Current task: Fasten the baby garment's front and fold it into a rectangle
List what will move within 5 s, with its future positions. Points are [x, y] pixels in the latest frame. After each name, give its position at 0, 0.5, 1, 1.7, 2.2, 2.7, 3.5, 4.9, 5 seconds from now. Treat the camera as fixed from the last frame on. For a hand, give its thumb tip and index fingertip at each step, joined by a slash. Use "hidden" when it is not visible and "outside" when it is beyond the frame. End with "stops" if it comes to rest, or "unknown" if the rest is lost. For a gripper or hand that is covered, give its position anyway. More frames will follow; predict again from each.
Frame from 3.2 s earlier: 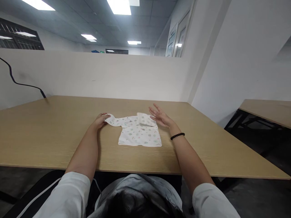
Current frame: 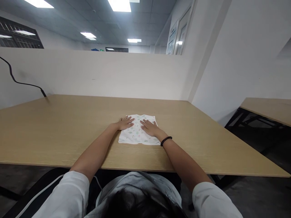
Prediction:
white patterned baby shirt: [139, 130] [140, 130] [139, 129] [141, 122] [143, 122] [142, 129] [140, 126] stops
left hand: [135, 125]/[135, 121] [122, 140]/[126, 136] [128, 135]/[128, 131] [124, 128]/[125, 125] [129, 131]/[130, 126] [126, 126]/[125, 126] [125, 122]/[126, 119] [126, 122]/[124, 121] [126, 123]/[124, 122]
right hand: [141, 127]/[140, 122] [161, 146]/[158, 139] [159, 141]/[157, 138] [157, 117]/[155, 118] [158, 116]/[155, 115] [162, 126]/[156, 119] [154, 119]/[153, 116] [157, 120]/[158, 122] [155, 122]/[157, 124]

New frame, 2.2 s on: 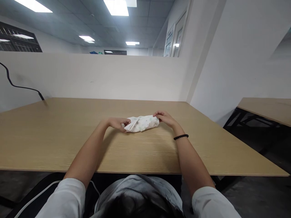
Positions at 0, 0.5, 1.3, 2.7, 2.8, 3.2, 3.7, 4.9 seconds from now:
white patterned baby shirt: [141, 124] [140, 131] [139, 128] [139, 128] [139, 128] [138, 128] [144, 124] [140, 128]
left hand: [127, 134]/[129, 128] [124, 128]/[123, 129] [124, 124]/[125, 122] [125, 124]/[123, 123] [124, 125]/[123, 125] [126, 123]/[125, 122] [132, 112]/[132, 113] [131, 122]/[129, 122]
right hand: [156, 117]/[153, 117] [160, 127]/[155, 121] [152, 121]/[151, 118] [156, 121]/[157, 124] [154, 123]/[156, 125] [148, 119]/[151, 116] [133, 122]/[134, 114] [152, 120]/[153, 121]

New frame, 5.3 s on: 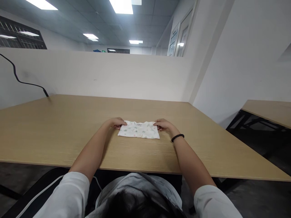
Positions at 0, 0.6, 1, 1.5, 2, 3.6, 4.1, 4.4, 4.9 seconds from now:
left hand: [128, 126]/[125, 125] [139, 127]/[140, 122] [139, 129]/[143, 124] [140, 130]/[141, 123] [137, 128]/[130, 121] unknown
right hand: [153, 127]/[154, 126] [138, 127]/[141, 122] [139, 128]/[142, 123] [141, 128]/[145, 122] [144, 126]/[151, 121] unknown

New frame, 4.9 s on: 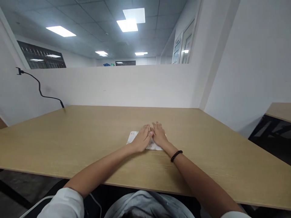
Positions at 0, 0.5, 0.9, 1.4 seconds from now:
left hand: [152, 132]/[150, 125] [149, 138]/[148, 133] [137, 134]/[135, 130] [135, 136]/[134, 134]
right hand: [151, 127]/[152, 123] [150, 135]/[152, 130] [160, 132]/[163, 130] [162, 138]/[165, 138]

